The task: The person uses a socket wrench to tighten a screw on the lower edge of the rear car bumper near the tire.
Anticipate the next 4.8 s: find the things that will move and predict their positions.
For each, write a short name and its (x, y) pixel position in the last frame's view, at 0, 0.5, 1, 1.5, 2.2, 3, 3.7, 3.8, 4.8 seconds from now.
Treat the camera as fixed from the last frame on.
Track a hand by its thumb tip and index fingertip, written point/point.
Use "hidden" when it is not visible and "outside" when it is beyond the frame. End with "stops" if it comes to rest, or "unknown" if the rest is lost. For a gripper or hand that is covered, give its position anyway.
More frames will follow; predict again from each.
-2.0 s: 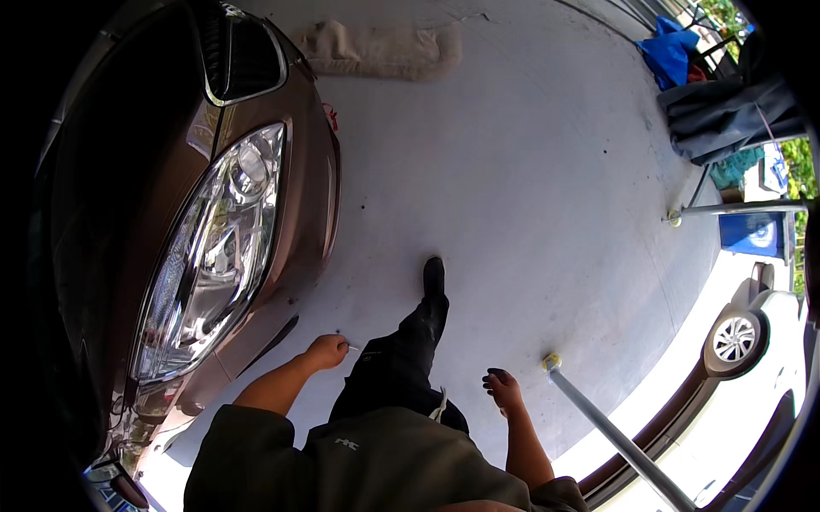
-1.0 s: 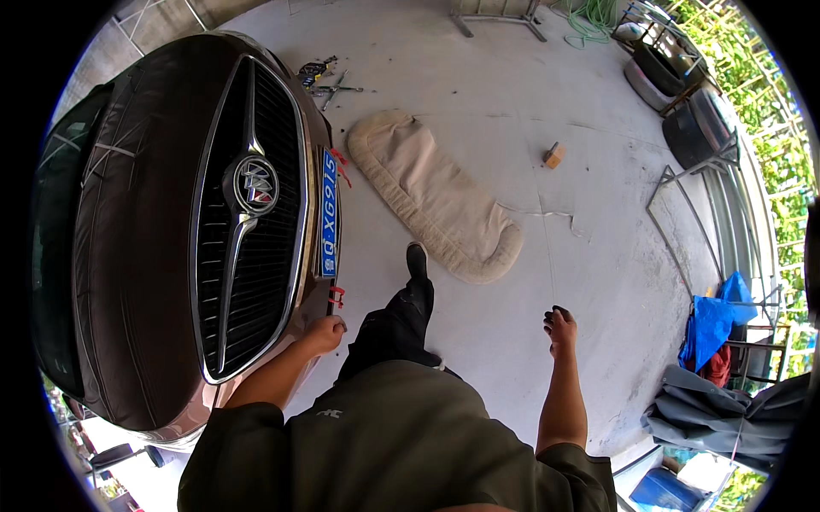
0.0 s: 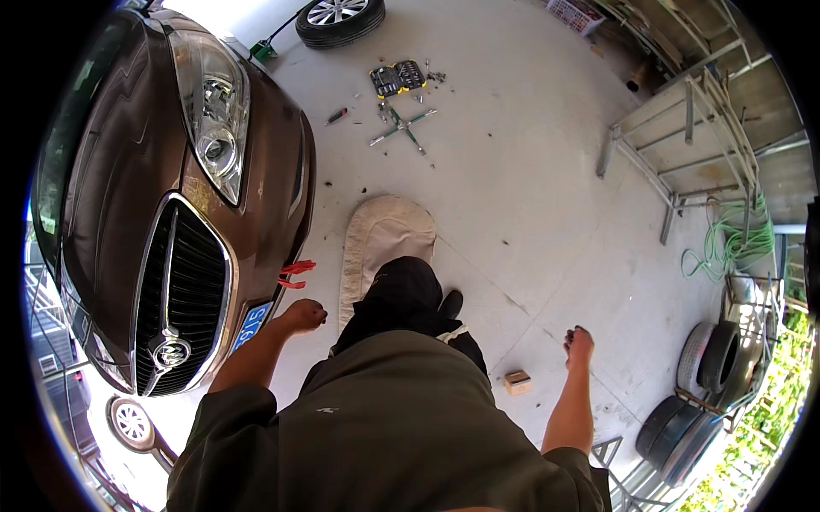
ratchet wrench with dark green handle: hidden (385, 106) (385, 106) (385, 106) (393, 110) (423, 117) (521, 392) (520, 405) outside
small metal socket bit: hidden hidden hidden hidden hidden (462, 159) (547, 397) (548, 404) outside
left hand: (322, 312)/(318, 318) (375, 170)/(379, 176) (410, 251)/(425, 256) (431, 143)/(438, 143) (457, 164)/(465, 166) (450, 162)/(452, 159) (544, 408)/(538, 403) (545, 416)/(539, 412) outside
right hand: (578, 329)/(576, 325) (560, 163)/(557, 168) (441, 99)/(443, 104) (393, 128)/(393, 128) (398, 131)/(399, 128) (403, 124)/(406, 130) (516, 396)/(515, 404) (515, 408)/(515, 416) outside

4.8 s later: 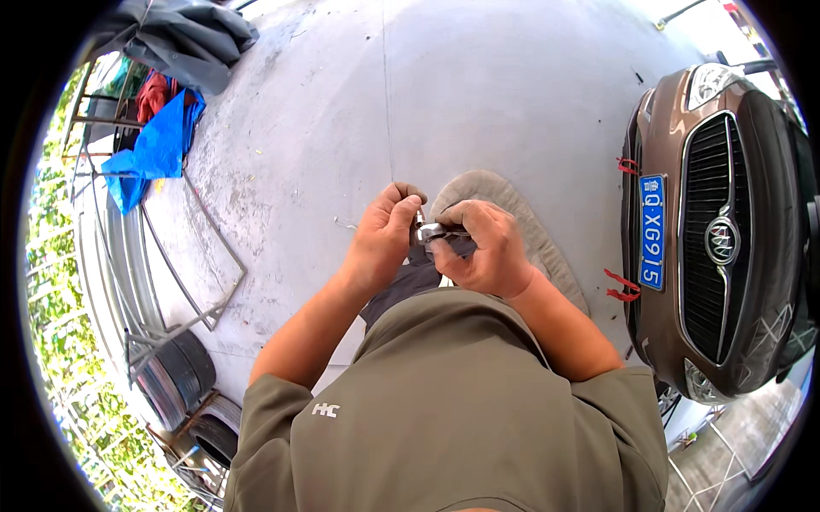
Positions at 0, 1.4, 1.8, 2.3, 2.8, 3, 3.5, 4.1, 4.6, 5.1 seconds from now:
ratchet wrench with dark green handle: (443, 232) outside outside outside (712, 18) (716, 23) (711, 39) (689, 47) (685, 77) (692, 83)
small metal socket bit: (420, 220) hidden hidden hidden hidden hidden hidden hidden (684, 82) (689, 89)
left hand: (412, 197)/(424, 203) outside outside outside (707, 16)/(700, 10) (715, 22)/(708, 16) (707, 36)/(706, 34) (689, 53)/(689, 52) (685, 79)/(681, 79) (690, 88)/(687, 89)
right hand: (440, 242)/(449, 227) outside outside outside/(693, 2) (710, 22)/(710, 25) (714, 26)/(714, 29) (705, 36)/(706, 40) (687, 43)/(686, 45) (679, 68)/(682, 76) (684, 79)/(680, 77)

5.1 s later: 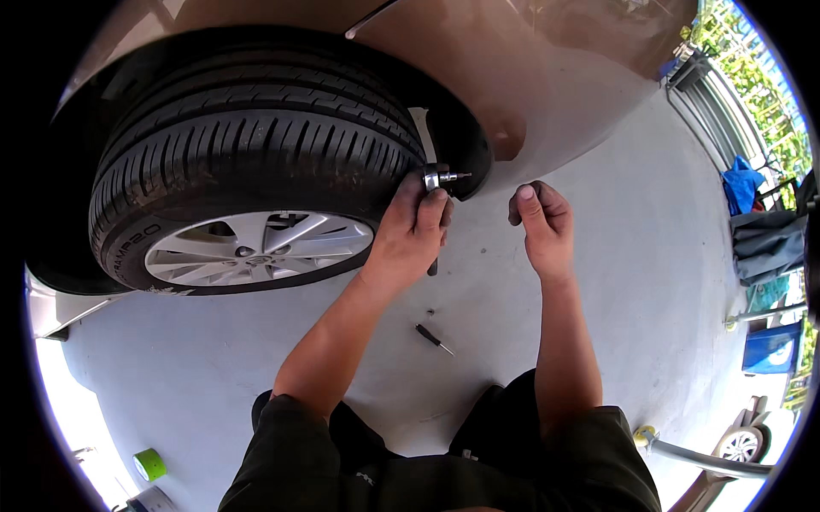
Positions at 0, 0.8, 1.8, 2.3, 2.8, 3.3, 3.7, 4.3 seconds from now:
ratchet wrench with dark green handle: (433, 218) (452, 208) (450, 207) (453, 206) (445, 200) (455, 218) (456, 204) (460, 215)
small metal socket bit: (454, 177) (464, 155) stops
left hand: (438, 190)/(447, 189) (453, 175)/(453, 143) (450, 167)/(453, 144) (449, 170)/(453, 149) (438, 155)/(463, 170) (455, 164)/(459, 160) (460, 175)/(449, 148) (462, 171)/(454, 160)
right hand: (522, 189)/(515, 213) (506, 160)/(502, 180) (502, 159)/(500, 181) stops

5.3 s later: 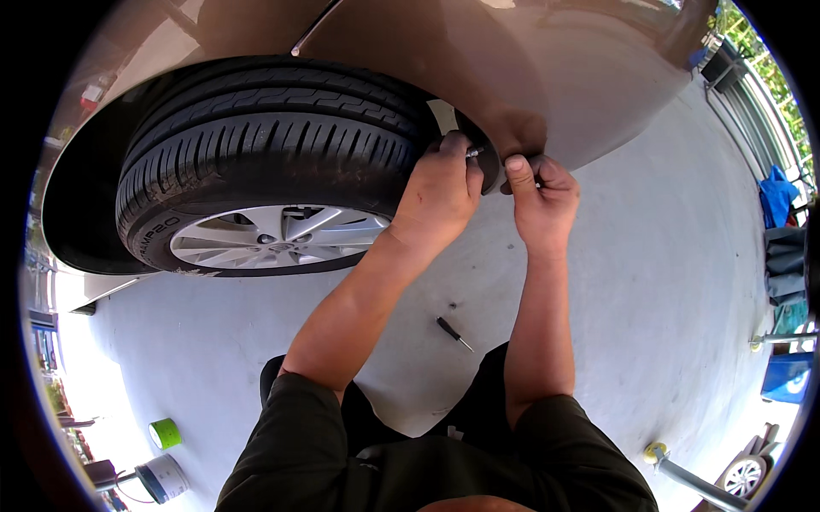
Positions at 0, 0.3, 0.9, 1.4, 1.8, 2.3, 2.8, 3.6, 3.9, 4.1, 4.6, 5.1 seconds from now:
ratchet wrench with dark green handle: (466, 160) (467, 170) (467, 189) (471, 175) (474, 173) (470, 176) (472, 173) (464, 174) (466, 172) (466, 173) (465, 176) (484, 200)
left hand: (472, 161)/(465, 148) (465, 159)/(454, 157) (490, 151)/(495, 130) (493, 151)/(479, 147) (505, 141)/(490, 132) (501, 153)/(481, 147) (497, 150)/(489, 135) (498, 151)/(483, 135) (497, 151)/(479, 144) (495, 152)/(478, 144) (492, 158)/(482, 146) (491, 152)/(501, 150)
right hand: (509, 156)/(516, 184) (511, 157)/(513, 180) (515, 154)/(514, 177) (520, 155)/(519, 171) (523, 150)/(522, 164) (524, 151)/(519, 166) (514, 149)/(517, 168) (518, 146)/(519, 167) stops

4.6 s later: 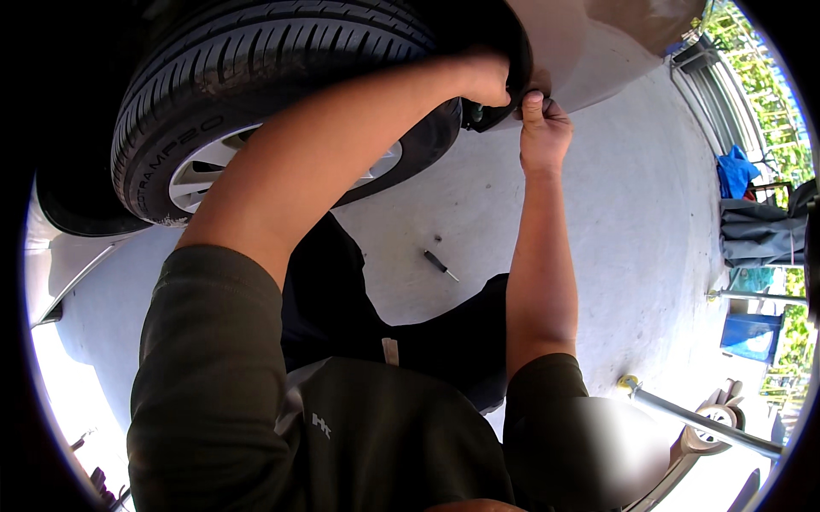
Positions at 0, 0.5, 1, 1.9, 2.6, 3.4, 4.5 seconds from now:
ratchet wrench with dark green handle: (475, 111) (492, 131) (516, 94) (503, 130) (491, 141) (485, 143) (484, 145)
left hand: (502, 98)/(491, 88) (502, 92)/(508, 93) (507, 93)/(509, 94) (512, 89)/(504, 88) (507, 84)/(508, 82) (492, 75)/(497, 69) (503, 71)/(501, 70)

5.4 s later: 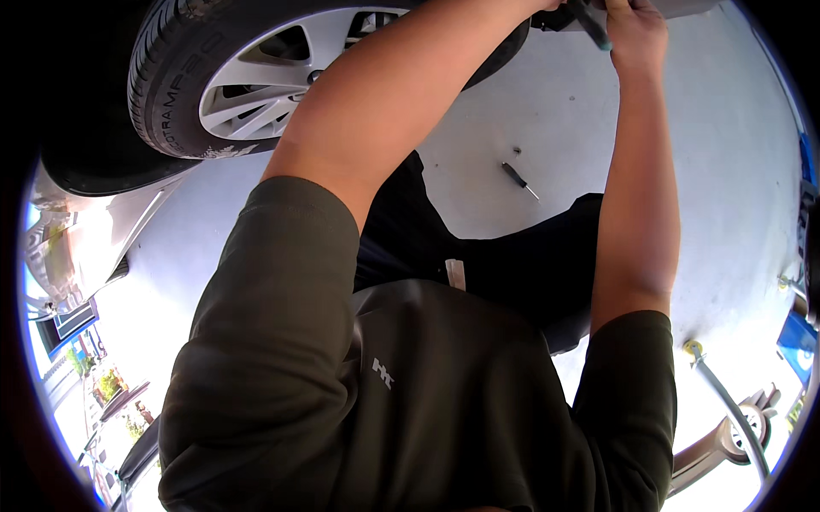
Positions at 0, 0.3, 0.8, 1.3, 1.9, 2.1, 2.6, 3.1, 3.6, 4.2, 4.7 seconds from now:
ratchet wrench with dark green handle: (584, 18) (576, 6) outside outside outside (567, 37) (569, 38) outside outside (571, 10) (579, 30)

